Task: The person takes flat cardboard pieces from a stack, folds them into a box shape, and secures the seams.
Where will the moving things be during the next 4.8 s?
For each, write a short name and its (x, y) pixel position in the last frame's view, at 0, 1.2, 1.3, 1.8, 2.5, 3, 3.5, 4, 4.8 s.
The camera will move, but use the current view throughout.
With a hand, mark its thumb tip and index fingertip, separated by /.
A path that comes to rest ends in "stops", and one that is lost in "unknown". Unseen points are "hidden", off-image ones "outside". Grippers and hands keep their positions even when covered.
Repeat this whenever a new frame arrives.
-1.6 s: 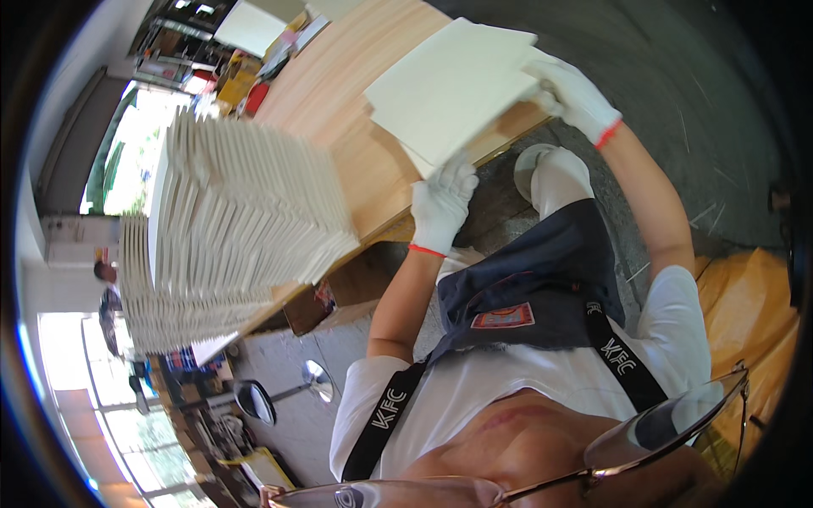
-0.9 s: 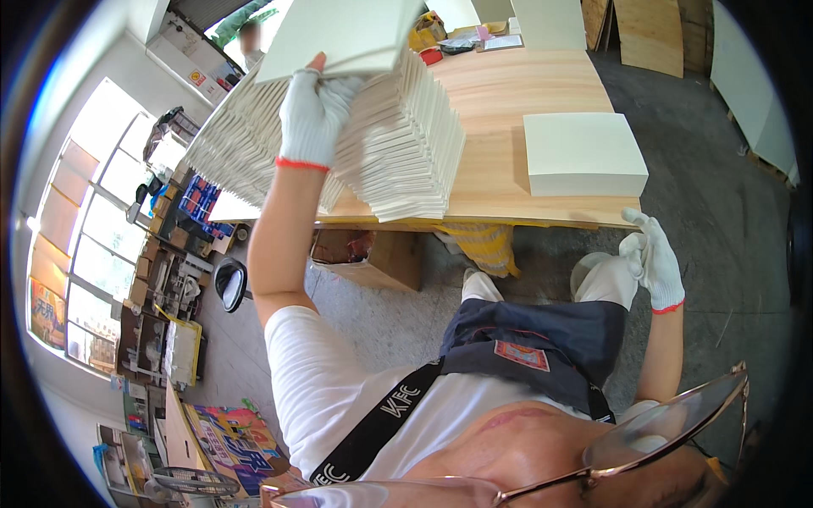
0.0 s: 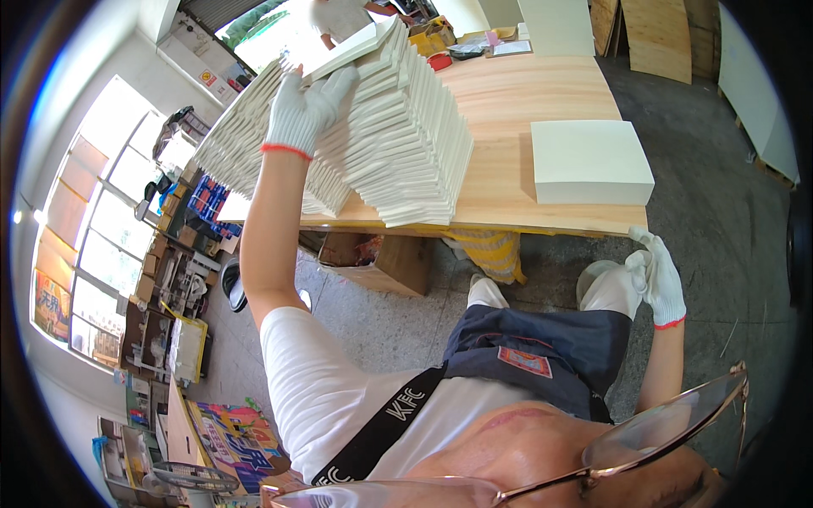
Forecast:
bundle of cream cardboard sheets: (349, 50) (401, 36) stops
left hand: (303, 66)/(333, 63) (615, 164)/(623, 159) (617, 163)/(625, 154) (619, 161)/(626, 147) (621, 160)/(629, 145) (620, 171)/(630, 155) (615, 166)/(625, 159) (617, 175)/(623, 158) (623, 161)/(634, 140)
right hand: (656, 234)/(631, 232) (640, 144)/(638, 154) (642, 151)/(639, 150) (642, 164)/(640, 146) (642, 166)/(640, 146) (641, 165)/(640, 147) (638, 157)/(644, 163) (642, 163)/(640, 151) (642, 159)/(644, 166)

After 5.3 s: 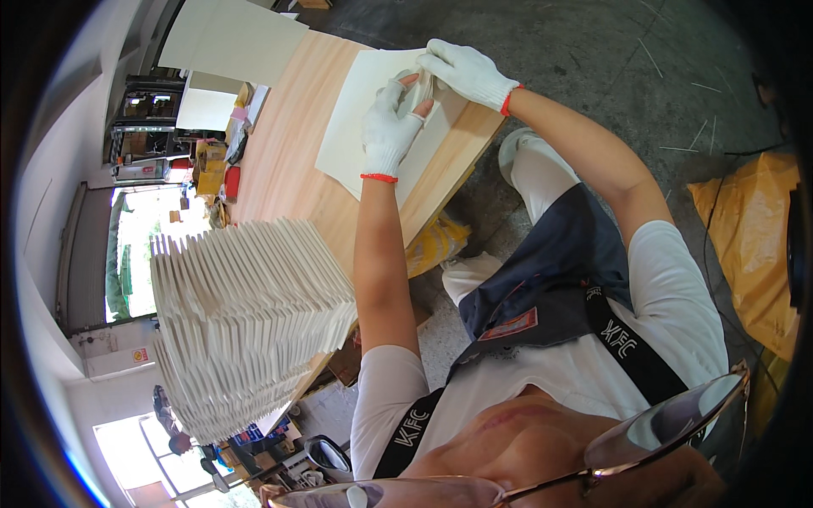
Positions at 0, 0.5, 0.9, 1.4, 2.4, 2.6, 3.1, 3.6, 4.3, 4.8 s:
bundle of cream cardboard sheets: (372, 119) (372, 119) (373, 120) (374, 119) (373, 120) (374, 119) (373, 119) (397, 131) (172, 315) (152, 314)
left hand: (430, 104)/(412, 77) (404, 93)/(414, 80) (428, 104)/(414, 84) (413, 96)/(413, 78) (427, 102)/(418, 83) (428, 102)/(421, 81) (416, 100)/(403, 66) (417, 207)/(428, 182) (177, 373)/(170, 352) (149, 341)/(159, 327)
right hand: (422, 60)/(434, 65) (420, 70)/(431, 63) (425, 62)/(428, 63) (425, 63)/(430, 64) (431, 64)/(430, 64) (431, 66)/(428, 65) (433, 49)/(447, 51) (451, 84)/(449, 92) (501, 131)/(483, 156) (505, 136)/(487, 159)

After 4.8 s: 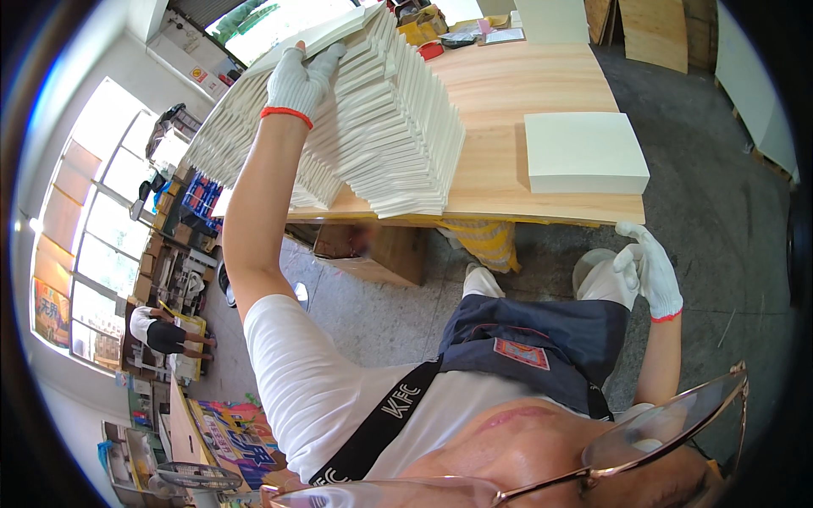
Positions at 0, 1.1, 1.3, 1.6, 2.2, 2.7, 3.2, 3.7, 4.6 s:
left hand: (299, 42)/(312, 48) (601, 148)/(610, 143) (604, 152)/(612, 147) (606, 159)/(616, 153) (613, 151)/(619, 137) (613, 156)/(622, 142) (612, 169)/(616, 153) (612, 160)/(625, 149) (613, 169)/(624, 158)
right hand: (644, 229)/(619, 230) (637, 166)/(644, 181) (630, 162)/(647, 164) (634, 137)/(635, 155) (635, 154)/(632, 141) (635, 154)/(633, 139) (635, 159)/(633, 138) (634, 146)/(630, 141) (646, 163)/(648, 167)

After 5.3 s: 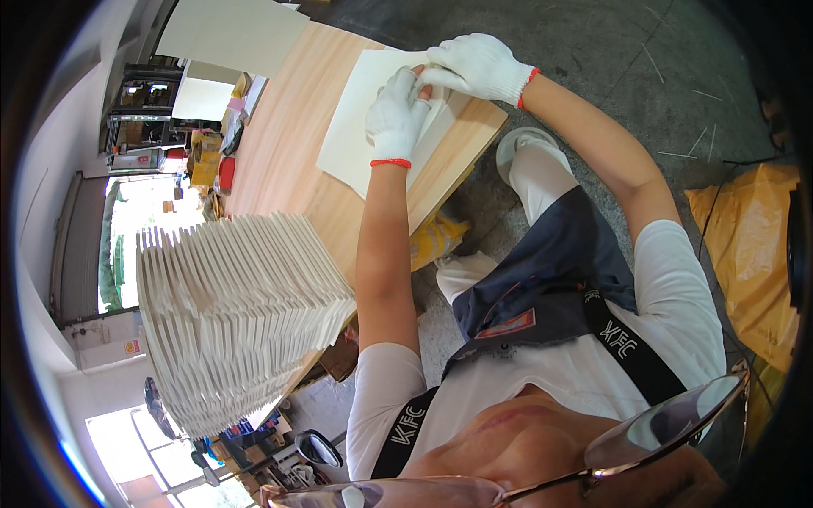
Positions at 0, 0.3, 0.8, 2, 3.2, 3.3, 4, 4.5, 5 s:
bundle of cream cardboard sheets: (375, 119) (373, 118) (373, 119) (375, 118) (406, 124) (420, 137) (120, 325) (141, 288) (136, 296)
left hand: (425, 90)/(419, 70) (421, 94)/(415, 74) (422, 92)/(412, 72) (427, 98)/(422, 79) (406, 210)/(425, 191) (390, 218)/(411, 196) (125, 362)/(123, 344) (133, 342)/(144, 321) (267, 363)/(225, 346)
right hand: (427, 76)/(439, 66) (422, 60)/(431, 66) (436, 68)/(429, 63) (431, 66)/(435, 62) (464, 70)/(458, 76) (491, 75)/(482, 80) (496, 99)/(474, 131) (513, 93)/(488, 122) (503, 78)/(489, 91)

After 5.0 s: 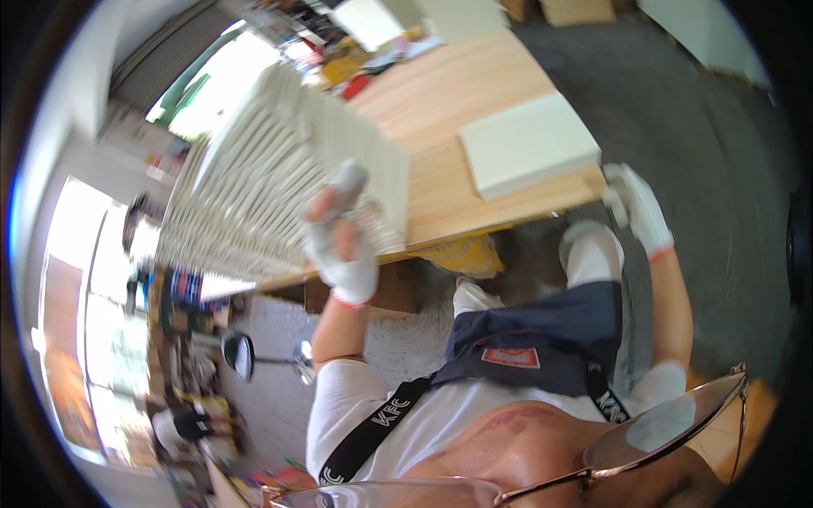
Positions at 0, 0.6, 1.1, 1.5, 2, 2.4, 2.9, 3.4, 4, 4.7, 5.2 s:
left hand: (350, 214)/(329, 175) (547, 140)/(555, 133) (560, 149)/(561, 129) (556, 136)/(562, 121) (558, 142)/(562, 123) (562, 150)/(563, 134) (560, 148)/(570, 130) (559, 142)/(565, 118) (561, 151)/(564, 131) (557, 149)/(564, 138) (557, 151)/(563, 138)
right hand: (623, 170)/(607, 172) (568, 133)/(585, 130) (577, 128)/(573, 117) (580, 132)/(573, 117) (579, 130)/(572, 115) (581, 133)/(574, 114) (578, 129)/(572, 117) (579, 146)/(593, 148) (578, 126)/(577, 127) stops

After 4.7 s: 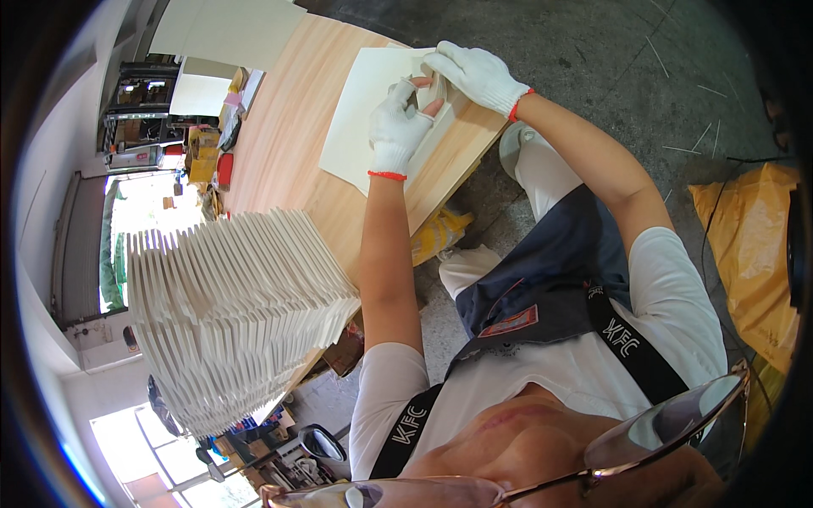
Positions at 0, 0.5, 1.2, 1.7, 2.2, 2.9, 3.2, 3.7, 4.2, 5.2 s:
bundle of cream cardboard sheets: (376, 117) (377, 116) (380, 115) (380, 115) (379, 118) (459, 165) (228, 245) (124, 331) (133, 318) (125, 310)
bundle of cream cardboard sheets: hidden hidden hidden hidden hidden (380, 134) (380, 134) (380, 134) (380, 134) (385, 115)
left hand: (429, 99)/(428, 83) (431, 101)/(428, 84) (424, 95)/(432, 82) (436, 104)/(427, 84) (433, 102)/(418, 62) (419, 223)/(424, 198) (240, 334)/(233, 305) (128, 346)/(128, 332) (126, 345)/(137, 324) (412, 98)/(414, 86)
right hand: (436, 62)/(437, 62) (437, 63)/(435, 60) (444, 72)/(452, 67) (439, 62)/(446, 67) (434, 61)/(433, 82) (528, 90)/(510, 90) (542, 98)/(514, 118) (521, 119)/(500, 138) (531, 119)/(509, 137) (437, 78)/(455, 60)

